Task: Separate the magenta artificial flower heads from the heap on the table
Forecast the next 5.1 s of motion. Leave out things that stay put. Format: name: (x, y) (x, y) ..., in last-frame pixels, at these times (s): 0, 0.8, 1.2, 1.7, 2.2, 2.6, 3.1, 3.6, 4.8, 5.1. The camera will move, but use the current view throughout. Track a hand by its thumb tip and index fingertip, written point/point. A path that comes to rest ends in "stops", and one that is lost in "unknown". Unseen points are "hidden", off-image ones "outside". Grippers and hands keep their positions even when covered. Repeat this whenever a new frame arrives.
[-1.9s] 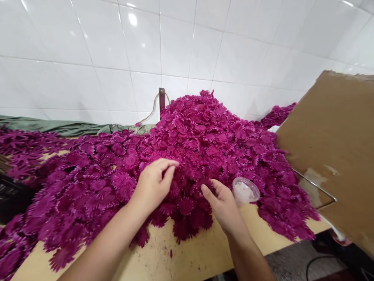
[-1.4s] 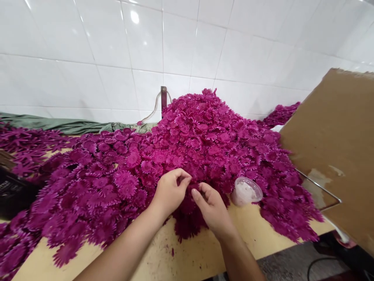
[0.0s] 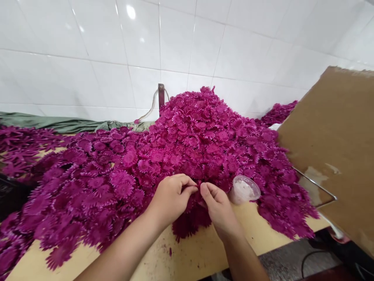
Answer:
small stack of magenta flower heads: (198, 190) (208, 190) (190, 197) (198, 202) (213, 202) (194, 202) (202, 207) (214, 200) (187, 201) (177, 200)
left hand: (194, 185)/(198, 191) (175, 179)/(179, 173) (188, 196)/(195, 190) (182, 176)/(184, 176) (164, 173)/(168, 163) (190, 194)/(193, 201) (178, 173)/(178, 179) (165, 182)/(170, 173) (195, 208)/(191, 210) (189, 198)/(186, 207)
right hand: (199, 184)/(202, 197) (202, 185)/(203, 194) (190, 187)/(187, 196) (189, 202)/(191, 209) (207, 198)/(207, 204) (194, 195)/(196, 207) (195, 213)/(197, 223) (207, 197)/(207, 204) (193, 195)/(193, 203) (194, 171)/(194, 180)

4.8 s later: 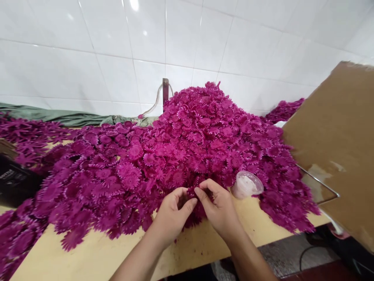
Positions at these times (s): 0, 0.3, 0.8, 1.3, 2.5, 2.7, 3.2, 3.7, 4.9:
small stack of magenta flower heads: (192, 193) (183, 192) (162, 181) (170, 183) (168, 187) (165, 188) (168, 187) (171, 191) (173, 192)
magenta flower head: hidden hidden hidden hidden (183, 170) (224, 151) hidden hidden hidden
left hand: (199, 200)/(196, 201) (194, 190)/(190, 198) (175, 175)/(168, 188) (182, 180)/(174, 192) (178, 184)/(168, 198) (177, 186)/(176, 193) (173, 181)/(167, 194) (179, 188)/(175, 199) (178, 187)/(171, 199)
right hand: (197, 188)/(197, 195) (198, 165)/(198, 173) (188, 159)/(191, 152) (180, 170)/(182, 173) (190, 167)/(190, 169) (218, 149)/(217, 148) (171, 192)/(170, 187) (194, 167)/(194, 174) (176, 196)/(178, 189)

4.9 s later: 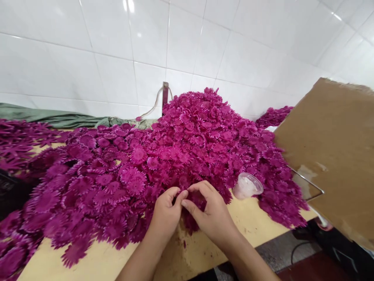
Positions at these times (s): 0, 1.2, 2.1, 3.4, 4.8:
left hand: (188, 191)/(181, 203) (189, 190)/(184, 203) (188, 186)/(180, 202) (192, 192)/(190, 188) (203, 209)/(208, 202)
right hand: (187, 200)/(188, 192) (193, 190)/(191, 187) (193, 189)/(192, 187) (213, 167)/(221, 170) (145, 143)/(146, 147)

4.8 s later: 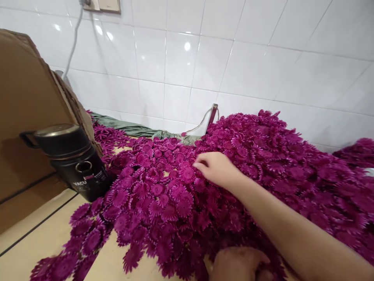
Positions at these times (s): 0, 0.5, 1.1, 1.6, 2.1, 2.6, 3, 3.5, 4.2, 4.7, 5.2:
thick magenta flower head stack: hidden hidden (201, 155) (252, 221) (277, 237) (339, 258) (353, 243) (256, 229) (259, 230) (249, 219) (252, 214)
right hand: (198, 164)/(197, 167) (161, 165)/(161, 160) (199, 154)/(200, 161) (251, 220)/(249, 238) (276, 240)/(266, 234) (337, 262)/(338, 267) (339, 240)/(324, 234) (261, 223)/(262, 235) (265, 215)/(263, 232) (248, 223)/(239, 215) (259, 219)/(255, 208)

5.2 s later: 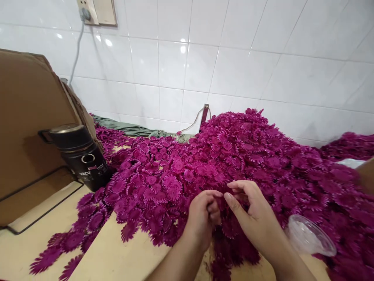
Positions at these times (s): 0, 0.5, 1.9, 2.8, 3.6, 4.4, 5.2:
thick magenta flower head stack: (224, 192) (217, 189) hidden (222, 205) (225, 199) (231, 201) (241, 199)
left hand: (218, 196)/(220, 196) (220, 183)/(225, 184) (202, 172)/(226, 174) (222, 198)/(221, 215) (217, 202)/(220, 207) (226, 188)/(228, 194) (241, 201)/(244, 194)
right hand: (227, 194)/(228, 187) (216, 168)/(211, 168) (209, 192)/(207, 169) (222, 201)/(216, 200) (237, 186)/(238, 199) (231, 206)/(224, 197) (245, 201)/(243, 205)

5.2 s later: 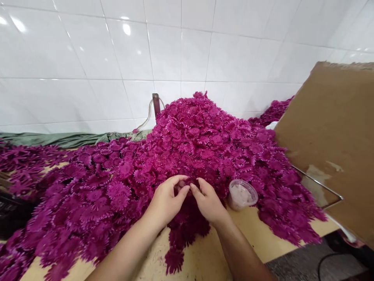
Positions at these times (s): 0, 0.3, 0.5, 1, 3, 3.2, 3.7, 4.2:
thick magenta flower head stack: (188, 184) (187, 187) (186, 186) (193, 181) (204, 189) (202, 186) (202, 183) (192, 181)
right hand: (192, 184)/(191, 189) (189, 185)/(186, 182) (187, 185)/(184, 182) (195, 173)/(196, 188) (197, 191)/(197, 188) (199, 183)/(196, 182) (202, 174)/(203, 185) (198, 178)/(197, 172)

